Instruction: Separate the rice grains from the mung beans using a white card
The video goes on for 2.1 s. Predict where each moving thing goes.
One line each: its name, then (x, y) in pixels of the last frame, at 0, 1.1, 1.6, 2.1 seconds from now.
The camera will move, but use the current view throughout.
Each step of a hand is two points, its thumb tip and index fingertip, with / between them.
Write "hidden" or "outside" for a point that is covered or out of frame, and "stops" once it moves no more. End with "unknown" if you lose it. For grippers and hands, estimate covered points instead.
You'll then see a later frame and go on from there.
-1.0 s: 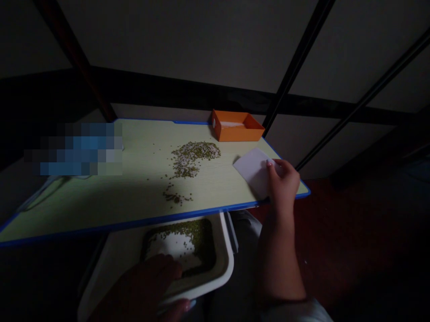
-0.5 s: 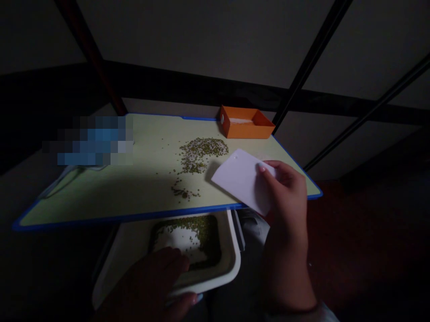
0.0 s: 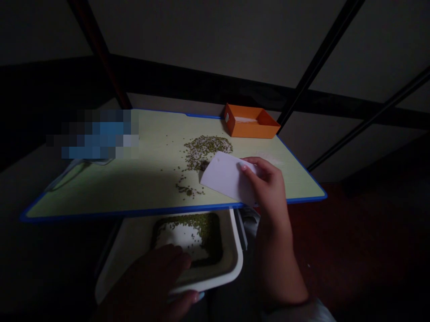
right hand: (241, 166)/(239, 165) (246, 172)/(244, 172) (246, 169)/(244, 169) (244, 173)/(243, 173)

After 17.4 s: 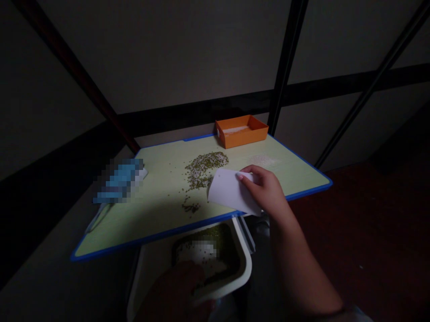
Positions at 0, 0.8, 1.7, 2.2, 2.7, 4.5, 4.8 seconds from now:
white plastic card: (234, 191) (231, 196) (219, 197) (223, 197) (216, 201) (225, 186) (228, 190)
right hand: (240, 175)/(239, 178) (235, 180)/(234, 183) (222, 183)/(219, 184) (226, 182)/(225, 185) (220, 186)/(217, 187) (235, 180)/(222, 171) (229, 186)/(223, 177)

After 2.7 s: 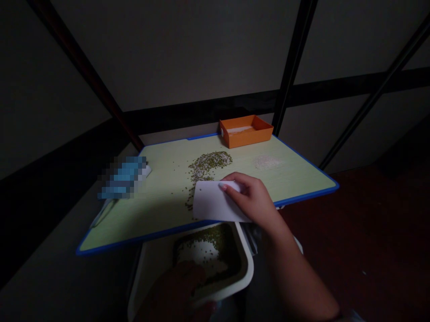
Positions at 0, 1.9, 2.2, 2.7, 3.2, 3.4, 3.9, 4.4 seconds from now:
white plastic card: (219, 200) (228, 186) (231, 190) (232, 203) (226, 203) (228, 202) (223, 201) (217, 202)
left hand: (203, 305)/(205, 283) (201, 289)/(197, 279) (201, 292)/(200, 283) (199, 293)/(203, 281) (201, 294)/(205, 280) (203, 294)/(204, 281) (203, 294)/(204, 281) (205, 294)/(208, 277)
right hand: (223, 186)/(221, 187) (239, 180)/(226, 170) (233, 186)/(227, 177) (228, 198)/(227, 188) (226, 194)/(222, 187) (229, 191)/(226, 189) (224, 195)/(222, 196) (222, 201)/(215, 194)

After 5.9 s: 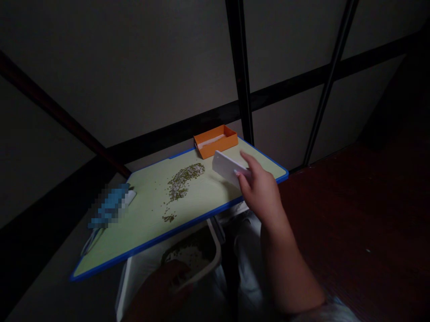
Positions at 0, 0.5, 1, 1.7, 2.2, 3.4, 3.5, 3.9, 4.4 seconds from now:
white plastic card: (230, 170) (227, 176) (230, 174) (229, 168) (224, 171) (213, 175) (214, 173) (208, 179) (198, 192)
right hand: (240, 173)/(239, 153) (236, 177)/(227, 167) (238, 174)/(231, 165) (235, 169)/(233, 156) (230, 171)/(230, 159) (220, 174)/(215, 163) (221, 173)/(217, 163) (215, 177)/(207, 168) (206, 188)/(197, 180)

